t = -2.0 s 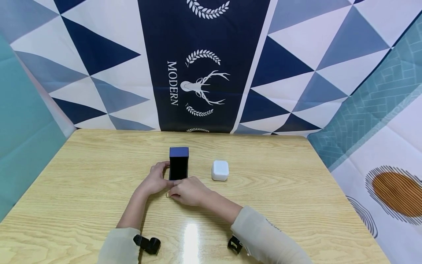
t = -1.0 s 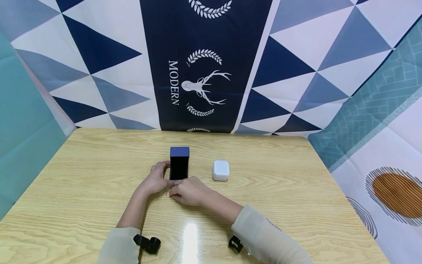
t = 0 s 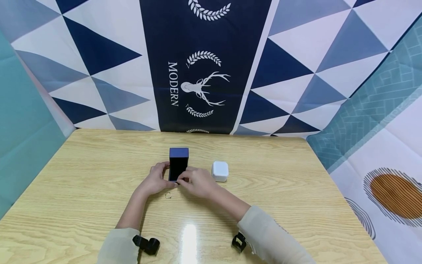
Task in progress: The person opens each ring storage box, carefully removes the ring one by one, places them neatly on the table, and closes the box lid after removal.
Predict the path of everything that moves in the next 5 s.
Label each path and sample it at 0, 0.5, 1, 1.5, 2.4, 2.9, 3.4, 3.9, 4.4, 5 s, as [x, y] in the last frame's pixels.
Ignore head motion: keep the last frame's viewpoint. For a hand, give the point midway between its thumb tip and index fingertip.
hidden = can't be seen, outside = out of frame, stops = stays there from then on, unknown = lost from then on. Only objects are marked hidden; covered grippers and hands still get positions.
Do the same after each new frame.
right hand: [184, 182] [191, 168] [195, 158] [195, 151] [188, 149] [188, 151] [188, 153] [188, 155] stops

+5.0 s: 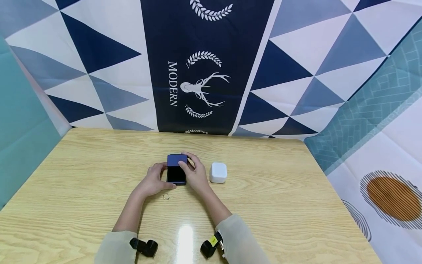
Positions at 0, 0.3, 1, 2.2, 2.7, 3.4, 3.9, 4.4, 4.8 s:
right hand: [187, 158] [188, 158] [187, 159] [187, 164] [186, 165] [186, 167] stops

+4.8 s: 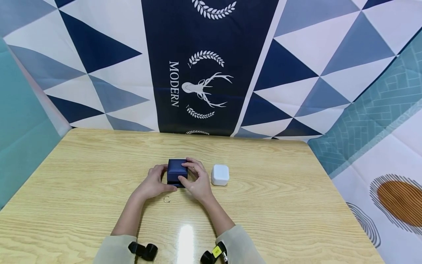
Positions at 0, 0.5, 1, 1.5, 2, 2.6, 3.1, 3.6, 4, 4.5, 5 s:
left hand: [179, 177] [180, 176] [180, 176] [179, 177] [180, 177] [179, 178] [180, 176] [178, 174] [174, 175] [180, 171] [197, 170]
right hand: [187, 171] [187, 172] [187, 174] [187, 172] [186, 172] [186, 171] [190, 168] [193, 167] [196, 165] [199, 165] [211, 162]

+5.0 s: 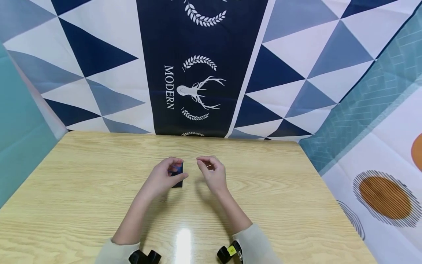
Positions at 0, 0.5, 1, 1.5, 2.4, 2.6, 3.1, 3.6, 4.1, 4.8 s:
left hand: [192, 168] [204, 167] [213, 172] [220, 176] stops
right hand: [205, 161] [221, 158] [229, 162] [229, 167] [227, 171] stops

